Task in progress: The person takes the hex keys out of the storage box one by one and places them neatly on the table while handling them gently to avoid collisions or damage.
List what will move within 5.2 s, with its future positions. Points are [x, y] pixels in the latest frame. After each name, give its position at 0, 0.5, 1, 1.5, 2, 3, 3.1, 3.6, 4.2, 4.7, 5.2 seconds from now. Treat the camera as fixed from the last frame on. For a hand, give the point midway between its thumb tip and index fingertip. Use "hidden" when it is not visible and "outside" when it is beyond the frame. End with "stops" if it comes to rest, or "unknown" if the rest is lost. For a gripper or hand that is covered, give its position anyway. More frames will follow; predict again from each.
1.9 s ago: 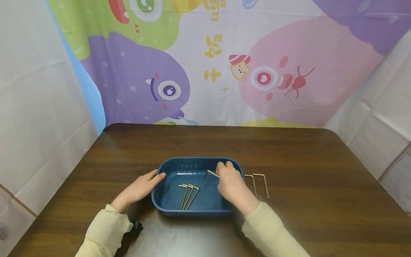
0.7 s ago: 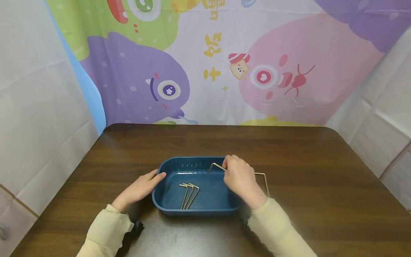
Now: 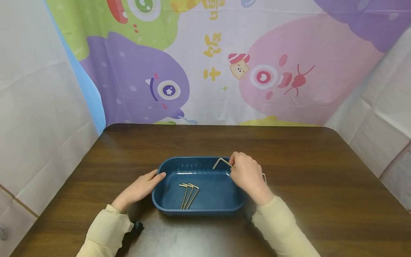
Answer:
gold L-shaped hex key: [227, 163] [228, 162] [234, 159] [238, 158] [245, 158] [249, 160] [249, 160] [258, 162] [270, 165] [274, 172] [279, 177]
right hand: [229, 164] [230, 164] [235, 162] [238, 161] [245, 161] [250, 163] [250, 164] [258, 166] [270, 170] [275, 175] [277, 181]

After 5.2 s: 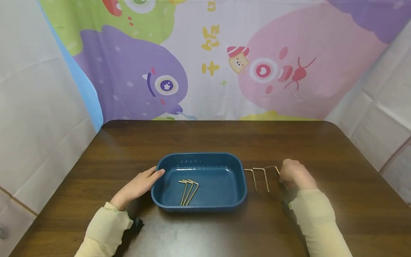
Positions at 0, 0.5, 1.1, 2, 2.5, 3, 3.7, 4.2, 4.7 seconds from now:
right hand: [277, 177] [278, 180] [277, 181] [274, 183] [274, 183] [274, 184] [269, 168] [258, 158] [245, 158]

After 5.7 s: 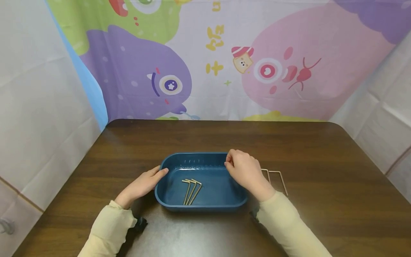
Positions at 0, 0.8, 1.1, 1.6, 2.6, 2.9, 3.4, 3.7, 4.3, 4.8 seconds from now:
gold L-shaped hex key: [197, 191] [197, 191] [197, 191] [196, 193] [202, 181] [202, 183] [203, 186] [204, 185] [205, 181] [207, 177]
right hand: [224, 162] [203, 173] [200, 175] [197, 184] [202, 185] [206, 184] [208, 182] [209, 179] [208, 179] [209, 175]

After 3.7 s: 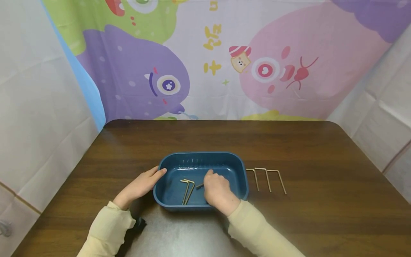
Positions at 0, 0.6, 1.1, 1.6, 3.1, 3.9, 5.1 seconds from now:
gold L-shaped hex key: [202, 185] [203, 181] [205, 177] [206, 174] [213, 165] [221, 156] [242, 148]
right hand: [208, 179] [207, 179] [207, 175] [208, 174] [215, 168] [222, 161] [239, 151]

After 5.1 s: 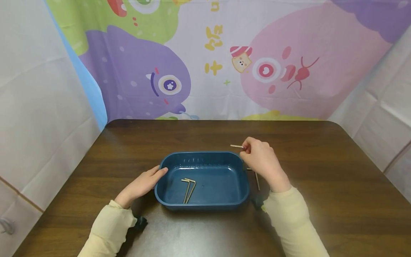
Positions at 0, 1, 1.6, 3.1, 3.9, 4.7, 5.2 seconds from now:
gold L-shaped hex key: [243, 148] [260, 152] [270, 153] [288, 158] [291, 164] [292, 172] [294, 174]
right hand: [240, 151] [256, 146] [265, 147] [279, 151] [285, 158] [285, 165] [286, 167]

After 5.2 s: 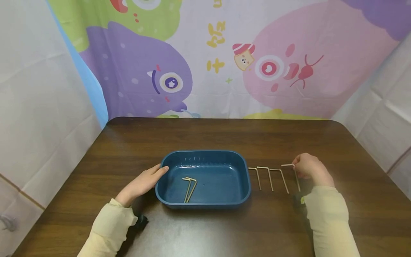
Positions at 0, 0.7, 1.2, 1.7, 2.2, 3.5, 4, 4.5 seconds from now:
right hand: [288, 167] [288, 169] [287, 169] [287, 169] [287, 170] [281, 157] [273, 151] [262, 145]

